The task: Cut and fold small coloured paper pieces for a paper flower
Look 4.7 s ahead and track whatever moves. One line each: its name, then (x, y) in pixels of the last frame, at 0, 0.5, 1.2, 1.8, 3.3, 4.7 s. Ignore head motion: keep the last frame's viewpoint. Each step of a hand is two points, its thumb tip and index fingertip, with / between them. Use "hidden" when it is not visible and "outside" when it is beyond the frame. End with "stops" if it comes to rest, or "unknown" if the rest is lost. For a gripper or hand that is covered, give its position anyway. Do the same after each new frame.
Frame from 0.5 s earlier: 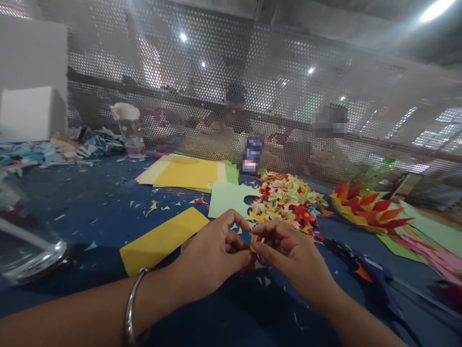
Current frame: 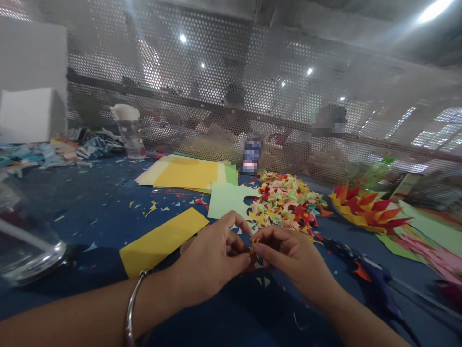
left hand: (258, 255)/(250, 236) (261, 256)/(251, 247) (261, 249)/(258, 261) (261, 243)/(261, 260) (264, 269)/(259, 270) (260, 266)/(251, 252)

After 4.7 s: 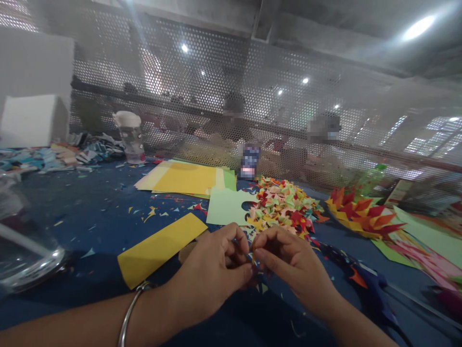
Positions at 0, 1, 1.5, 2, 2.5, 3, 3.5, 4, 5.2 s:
small yellow paper strip: (252, 257) hidden hidden hidden hidden hidden hidden (221, 206) (242, 267)
left hand: (257, 271)/(248, 257) (260, 265)/(250, 251) (250, 241)/(238, 227) (238, 217)/(228, 212) (221, 197)/(212, 195) (221, 202)/(213, 199) (221, 201)/(212, 197) (230, 213)/(223, 209) (251, 247)/(246, 263)
right hand: (257, 251)/(257, 251) (253, 254)/(258, 264) (277, 245)/(282, 253) (285, 251)/(287, 256) (269, 235)/(269, 239) (225, 229)/(222, 227) (232, 235)/(231, 230) (269, 218)/(269, 219) (272, 260)/(270, 268)

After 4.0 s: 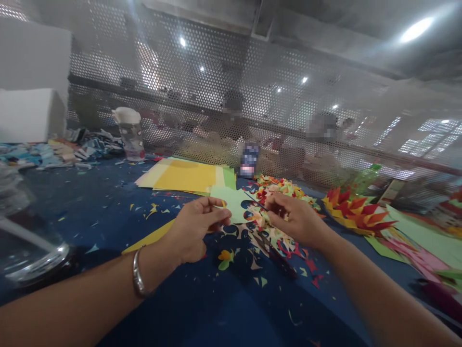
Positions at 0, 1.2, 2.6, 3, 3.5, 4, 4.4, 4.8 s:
small yellow paper strip: (224, 203) (244, 261) (248, 266) (248, 269) (247, 268) (246, 268) (246, 269) (249, 267)
left hand: (233, 210)/(225, 206) (254, 242)/(248, 258) (259, 258)/(258, 258) (255, 269)/(258, 258) (251, 264)/(267, 251) (249, 263)/(252, 264) (251, 261)/(251, 268) (257, 264)/(259, 257)
right hand: (269, 215)/(269, 216) (273, 255)/(271, 262) (269, 263)/(267, 270) (268, 264)/(268, 270) (271, 263)/(271, 274) (269, 261)/(275, 275) (268, 263)/(277, 277) (270, 264)/(268, 271)

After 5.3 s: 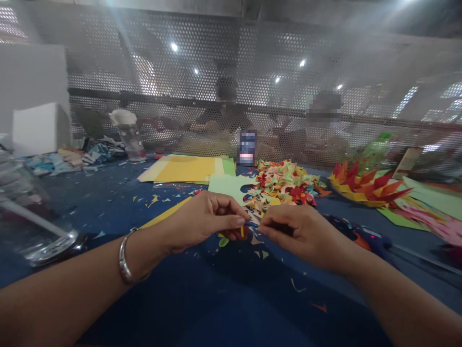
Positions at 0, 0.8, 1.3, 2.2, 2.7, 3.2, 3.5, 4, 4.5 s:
small yellow paper strip: (242, 231) hidden hidden hidden hidden hidden hidden hidden (247, 221)
left hand: (250, 222)/(250, 224) (244, 237)/(244, 228) (247, 237)/(247, 230) (247, 229)/(248, 214) (237, 207)/(230, 188) (248, 220)/(241, 202) (251, 226)/(247, 209) (254, 233)/(249, 211) (251, 225)/(249, 216)
right hand: (262, 230)/(262, 238) (258, 236)/(259, 242) (260, 239)/(263, 245) (262, 232)/(264, 241) (267, 229)/(278, 240) (260, 224)/(254, 223) (257, 227)/(250, 225) (256, 227)/(250, 229) (257, 223)/(250, 225)

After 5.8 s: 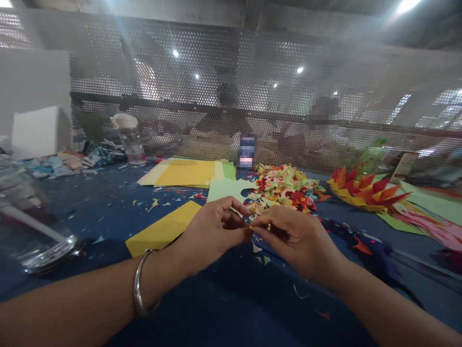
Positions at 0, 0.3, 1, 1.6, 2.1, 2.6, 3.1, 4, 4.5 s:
small yellow paper flower with green leaves: (226, 247) (226, 247) (226, 247) (226, 247) (226, 247) (226, 247) (226, 247) (228, 244) (241, 226)
left hand: (257, 235)/(250, 218) (254, 234)/(253, 222) (254, 228)/(256, 215) (251, 229)/(253, 213) (250, 224)/(251, 216) (254, 221)/(246, 203) (251, 230)/(247, 205) (224, 238)/(230, 241) (236, 225)/(236, 223)

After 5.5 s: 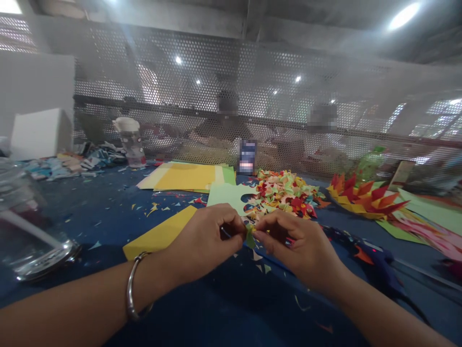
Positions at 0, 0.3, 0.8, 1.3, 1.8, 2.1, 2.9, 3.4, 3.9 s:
left hand: (238, 236)/(243, 240) (237, 236)/(241, 238) (236, 235)/(240, 240) (239, 237)/(240, 241) (240, 242)/(242, 242) (240, 244)/(242, 243) (243, 245)/(243, 246) (239, 239)/(242, 240) (236, 232)/(239, 236)

